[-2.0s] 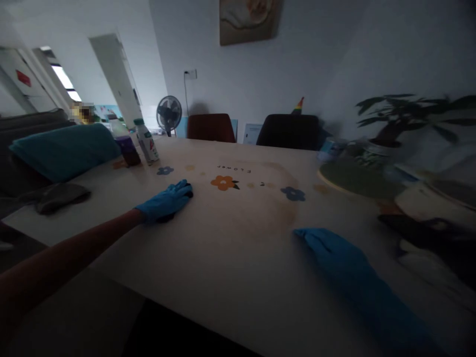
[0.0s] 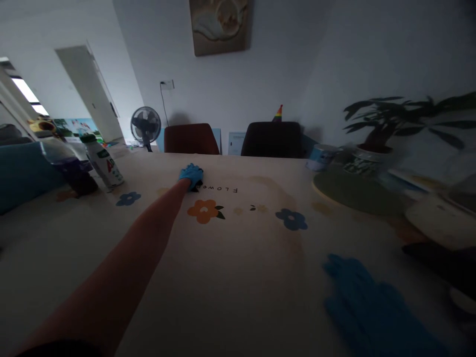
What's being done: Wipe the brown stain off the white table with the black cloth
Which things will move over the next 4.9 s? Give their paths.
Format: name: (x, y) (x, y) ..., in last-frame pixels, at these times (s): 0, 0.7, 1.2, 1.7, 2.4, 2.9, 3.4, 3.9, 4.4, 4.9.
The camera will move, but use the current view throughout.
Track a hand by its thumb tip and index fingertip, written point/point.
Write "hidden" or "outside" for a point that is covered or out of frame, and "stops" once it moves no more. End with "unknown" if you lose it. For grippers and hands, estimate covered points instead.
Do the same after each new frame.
black cloth: (196, 182) (226, 206) (260, 233) (278, 277) (195, 270) hidden hidden (243, 320) (278, 250) (272, 198)
right hand: (334, 306)/(322, 267) (329, 288)/(313, 261) (340, 284)/(317, 256) unknown

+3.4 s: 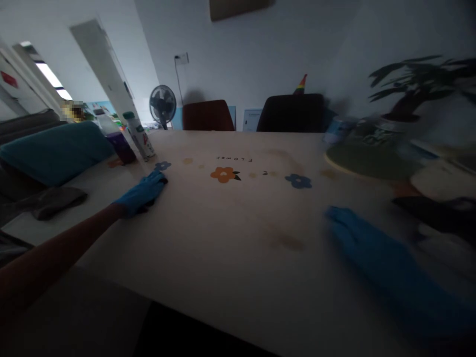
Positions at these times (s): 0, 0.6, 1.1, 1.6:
black cloth: hidden (256, 242) (286, 207) (286, 170)
right hand: (341, 226)/(329, 212) (350, 217)/(335, 203) (365, 215)/(346, 201) (367, 219)/(347, 205)

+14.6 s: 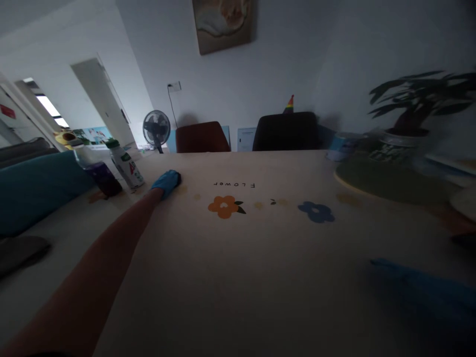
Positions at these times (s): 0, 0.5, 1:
black cloth: hidden (228, 207) (273, 245)

